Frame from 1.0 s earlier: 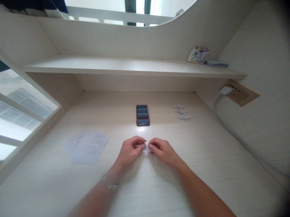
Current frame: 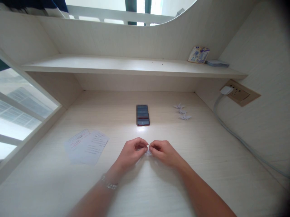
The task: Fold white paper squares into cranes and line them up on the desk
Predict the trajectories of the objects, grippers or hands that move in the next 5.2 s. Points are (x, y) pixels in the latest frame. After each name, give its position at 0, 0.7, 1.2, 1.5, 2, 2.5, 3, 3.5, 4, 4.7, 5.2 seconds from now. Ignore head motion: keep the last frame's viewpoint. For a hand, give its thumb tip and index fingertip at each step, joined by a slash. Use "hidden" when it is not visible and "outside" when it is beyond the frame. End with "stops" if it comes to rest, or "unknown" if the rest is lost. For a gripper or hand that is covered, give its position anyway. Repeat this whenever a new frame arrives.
white folded paper piece: (149, 150) (149, 142) (148, 143) (148, 144) (147, 139) stops
left hand: (147, 149)/(149, 147) (142, 140)/(142, 134) (147, 143)/(148, 145) (148, 144)/(148, 146) (146, 142)/(148, 141) (147, 143)/(149, 141) (147, 143)/(149, 141) (146, 142)/(146, 141) (145, 142)/(146, 139) (147, 143)/(148, 143) (147, 145)/(150, 143)
right hand: (153, 150)/(150, 153) (152, 141)/(151, 144) (150, 143)/(148, 144) (150, 143)/(149, 146) (151, 141)/(149, 141) stops

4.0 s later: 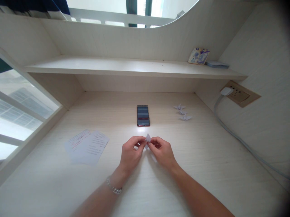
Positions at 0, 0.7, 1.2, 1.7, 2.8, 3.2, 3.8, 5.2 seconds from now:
left hand: (145, 143)/(146, 140) (147, 144)/(148, 144) (147, 145)/(150, 144) (146, 145)/(151, 142) (147, 144)/(150, 142) (147, 144)/(147, 140) (147, 143)/(148, 141) (151, 145)/(150, 147)

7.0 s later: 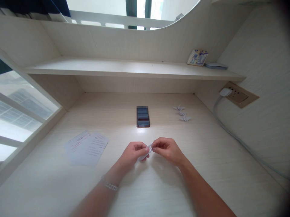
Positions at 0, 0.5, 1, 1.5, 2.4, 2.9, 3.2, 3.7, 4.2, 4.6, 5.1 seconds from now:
white folded paper piece: (147, 151) (148, 153) (147, 149) (148, 147) (148, 147) (149, 147) (149, 147) (150, 145) (147, 144) (146, 147) (151, 140)
left hand: (150, 149)/(149, 154) (151, 153)/(151, 158) (150, 148)/(150, 152) (150, 146)/(151, 150) (151, 146)/(152, 149) (152, 147)/(153, 153) (152, 147)/(152, 152) (152, 148)/(152, 148) (147, 144)/(145, 139) (146, 143)/(143, 137) (145, 141)/(143, 137)
right hand: (153, 149)/(153, 148) (154, 152)/(153, 152) (153, 144)/(153, 141) (150, 144)/(152, 139) (151, 143)/(154, 139) (151, 144)/(153, 139) (152, 142)/(154, 139) (154, 139)/(156, 135) (149, 145)/(148, 142) (148, 149)/(147, 149) (151, 141)/(151, 142)

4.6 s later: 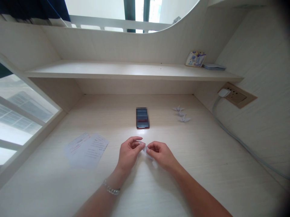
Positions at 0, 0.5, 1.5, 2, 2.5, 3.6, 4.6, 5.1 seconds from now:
white folded paper piece: (145, 148) (150, 142) (147, 144) (148, 147) stops
left hand: (145, 145)/(142, 139) (144, 142)/(143, 139) (148, 147)/(146, 145) (148, 148)/(148, 146) (148, 149)/(148, 146) (146, 150)/(148, 149) (147, 148)/(147, 146) (146, 148)/(146, 145)
right hand: (147, 150)/(147, 151) (151, 142)/(151, 143) (148, 147)/(149, 143) (149, 147)/(148, 146) (149, 149)/(148, 146) (149, 148)/(149, 146) stops

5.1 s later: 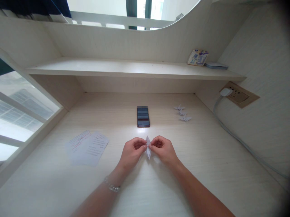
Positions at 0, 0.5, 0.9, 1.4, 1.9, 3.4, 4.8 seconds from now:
left hand: (147, 146)/(147, 143) (146, 143)/(144, 140) (148, 144)/(144, 141) (147, 143)/(141, 139) (148, 144)/(142, 139) (150, 147)/(149, 144) (148, 146)/(147, 143)

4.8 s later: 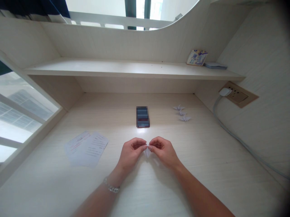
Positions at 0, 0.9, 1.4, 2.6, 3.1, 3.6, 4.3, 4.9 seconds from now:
white folded paper piece: (148, 151) (147, 149) (148, 147) (148, 143) (146, 146) (144, 146) (145, 140) (145, 139)
left hand: (147, 147)/(146, 144) (147, 146)/(147, 145) (148, 147)/(147, 142) (147, 146)/(146, 141) (145, 144)/(141, 140) (143, 141)/(140, 138) (147, 143)/(147, 140) (147, 144)/(146, 142)
right hand: (149, 146)/(150, 145) (149, 146)/(149, 144) (150, 145)/(150, 144) (151, 142)/(150, 141) (149, 144)/(148, 148) (148, 145)/(146, 148) (148, 145)/(146, 140) (148, 144)/(147, 142)

